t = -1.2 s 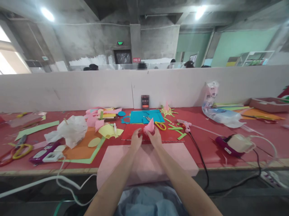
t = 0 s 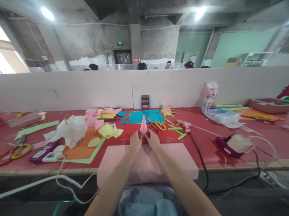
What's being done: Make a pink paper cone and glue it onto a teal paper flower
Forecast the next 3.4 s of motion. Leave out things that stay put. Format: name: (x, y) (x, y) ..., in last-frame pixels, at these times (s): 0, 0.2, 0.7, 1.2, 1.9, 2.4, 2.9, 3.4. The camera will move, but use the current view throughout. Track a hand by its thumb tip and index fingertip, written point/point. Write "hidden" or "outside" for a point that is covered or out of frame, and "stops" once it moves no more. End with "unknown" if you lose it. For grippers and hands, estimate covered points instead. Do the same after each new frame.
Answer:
teal paper flower ring: (126, 120) (126, 120) (126, 120) (126, 120) (123, 122) (124, 119) (141, 115) (144, 130)
left hand: (140, 136)/(140, 131) (138, 134)/(138, 129) (138, 135)/(138, 130) (136, 125)/(132, 122) (133, 126)/(130, 126) (130, 128)/(127, 124) (139, 130)/(138, 121) (135, 133)/(140, 133)
right hand: (147, 134)/(147, 129) (151, 133)/(149, 130) (152, 135)/(150, 133) stops

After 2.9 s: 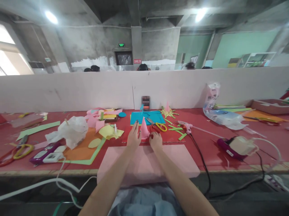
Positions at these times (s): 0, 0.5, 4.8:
teal paper flower ring: (141, 116) (144, 131) (145, 135)
left hand: (140, 131)/(139, 122) (135, 134)/(141, 134) unknown
right hand: (152, 137)/(150, 136) (153, 137)/(150, 136) (153, 137)/(152, 130)

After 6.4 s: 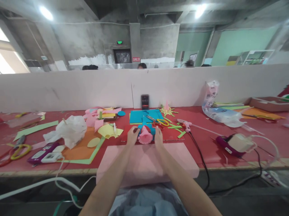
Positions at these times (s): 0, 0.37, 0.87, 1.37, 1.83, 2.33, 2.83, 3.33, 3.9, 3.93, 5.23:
pink paper cone: (145, 136) (145, 136) (145, 135) (140, 127) (137, 125) (132, 124) (139, 128) (146, 133) (148, 136) (148, 136) (144, 129)
teal paper flower ring: (146, 129) (146, 129) (150, 131) (147, 132) (148, 129) (152, 128) (150, 129) (148, 127) (146, 127) (146, 127) (147, 107)
left hand: (139, 128)/(139, 129) (138, 127)/(137, 124) (142, 134)/(145, 127) (136, 126)/(138, 125) (133, 126)/(134, 125) (132, 126)/(133, 123) unknown
right hand: (157, 127)/(153, 128) (151, 131)/(151, 130) (154, 129)/(153, 129) (155, 130)/(154, 129) (156, 129)/(157, 128) (158, 128)/(159, 128) (154, 130)/(153, 129) (153, 129)/(152, 129) (152, 130)/(152, 129) (152, 130)/(152, 129) (158, 113)/(157, 112)

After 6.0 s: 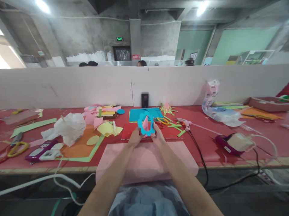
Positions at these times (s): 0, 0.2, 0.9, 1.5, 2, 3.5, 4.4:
teal paper flower ring: (146, 125) (148, 124) (144, 132) (145, 133) (146, 133) (148, 132) (148, 132)
pink hot glue gun: (185, 122) (185, 122) (185, 122) (185, 122) (185, 122) (185, 122) (167, 119)
left hand: (146, 133)/(145, 127) (145, 132)/(145, 127) (135, 129)/(135, 123) (140, 132)/(142, 126) (141, 135)/(143, 127) (143, 130)/(141, 123) (143, 128)/(141, 123)
right hand: (154, 123)/(154, 127) (155, 123)/(154, 126) (153, 128)/(154, 126) (152, 132)/(151, 128) (152, 132)/(150, 129) (186, 127)/(190, 127) (169, 125)/(171, 121)

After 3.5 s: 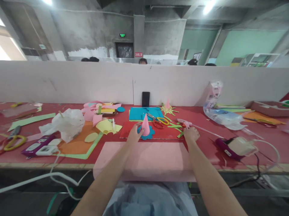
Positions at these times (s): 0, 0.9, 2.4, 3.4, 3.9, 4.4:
pink hot glue gun: (186, 124) (167, 119) (179, 118) (161, 124) stops
left hand: (143, 129)/(141, 123) (143, 128)/(141, 122) (168, 126)/(170, 124) (145, 126)/(142, 120) (147, 131)/(142, 117) (148, 130)/(142, 117)
right hand: (186, 128)/(190, 128) (169, 125)/(171, 122) (177, 125)/(179, 124) (163, 130)/(165, 128) unknown

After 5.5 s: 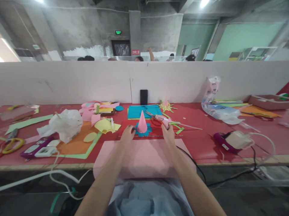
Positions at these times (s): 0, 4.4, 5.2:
pink hot glue gun: (164, 121) (153, 107) (157, 117)
left hand: (135, 130)/(137, 129) (132, 124)/(134, 122) (134, 124)/(138, 122)
right hand: (164, 125)/(167, 123) (148, 112)/(151, 112) (156, 122)/(159, 118)

